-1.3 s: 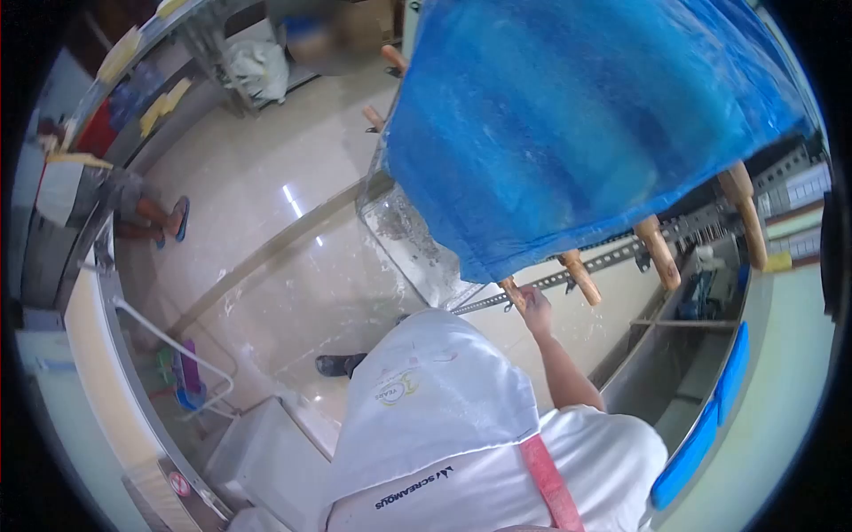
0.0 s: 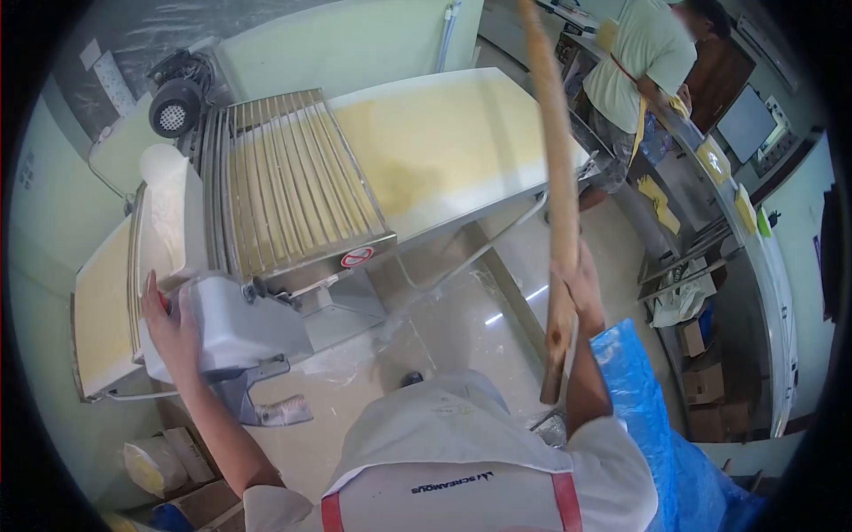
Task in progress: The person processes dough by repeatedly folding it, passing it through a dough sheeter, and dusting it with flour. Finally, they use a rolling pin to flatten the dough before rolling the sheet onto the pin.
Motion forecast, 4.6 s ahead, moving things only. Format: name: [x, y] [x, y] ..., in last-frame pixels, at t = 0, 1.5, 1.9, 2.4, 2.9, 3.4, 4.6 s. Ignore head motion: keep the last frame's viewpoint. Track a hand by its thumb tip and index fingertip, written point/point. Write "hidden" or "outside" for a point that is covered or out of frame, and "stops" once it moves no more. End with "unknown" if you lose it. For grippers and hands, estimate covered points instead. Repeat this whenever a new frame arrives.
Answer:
long wooden rolling pin: [560, 186] [440, 130] [440, 130] [435, 133] [363, 144] [363, 144] hidden
large yellow dough sheet: [326, 170] [405, 119] [410, 114] [377, 144] [244, 205] [244, 205] [158, 326]
left hand: [178, 292]/[152, 273] [442, 88]/[441, 84] [431, 76]/[433, 75] [297, 120]/[286, 118] [211, 514]/[210, 506] [120, 430]/[119, 426] [85, 281]/[84, 273]
right hand: [551, 268]/[568, 243] [490, 147]/[497, 135] [495, 141]/[494, 139] [416, 120]/[427, 107] [227, 271]/[225, 254] [149, 252]/[151, 235] [109, 367]/[113, 362]

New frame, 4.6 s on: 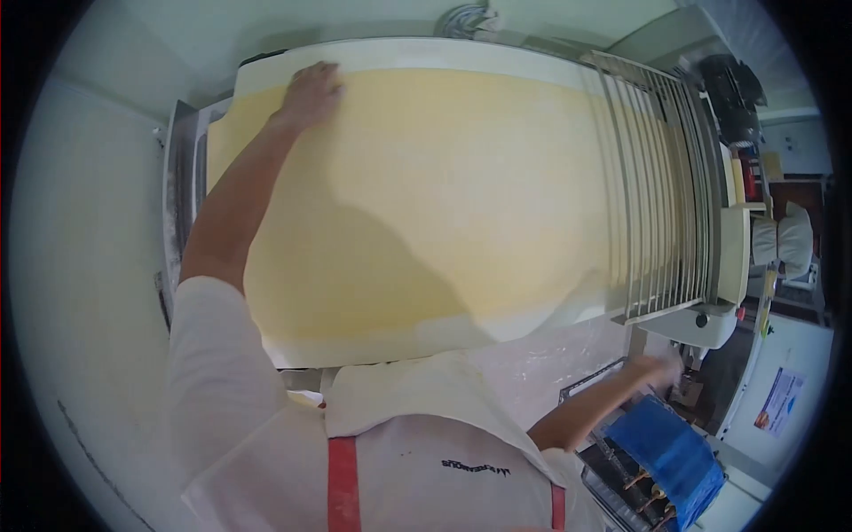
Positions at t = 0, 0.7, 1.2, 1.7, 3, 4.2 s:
large yellow dough sheet: [433, 202] [434, 218] [418, 217] [425, 216] [448, 226] [569, 167]
left hand: [339, 85]/[333, 64] [382, 76]/[381, 79] [387, 70]/[385, 72] [408, 60]/[404, 59] [429, 88]/[427, 88] [535, 163]/[518, 142]
right hand: [669, 348]/[670, 341] [554, 296]/[556, 286] [539, 298]/[545, 283] [579, 294]/[582, 283] [526, 198]/[546, 179] [662, 404]/[666, 398]

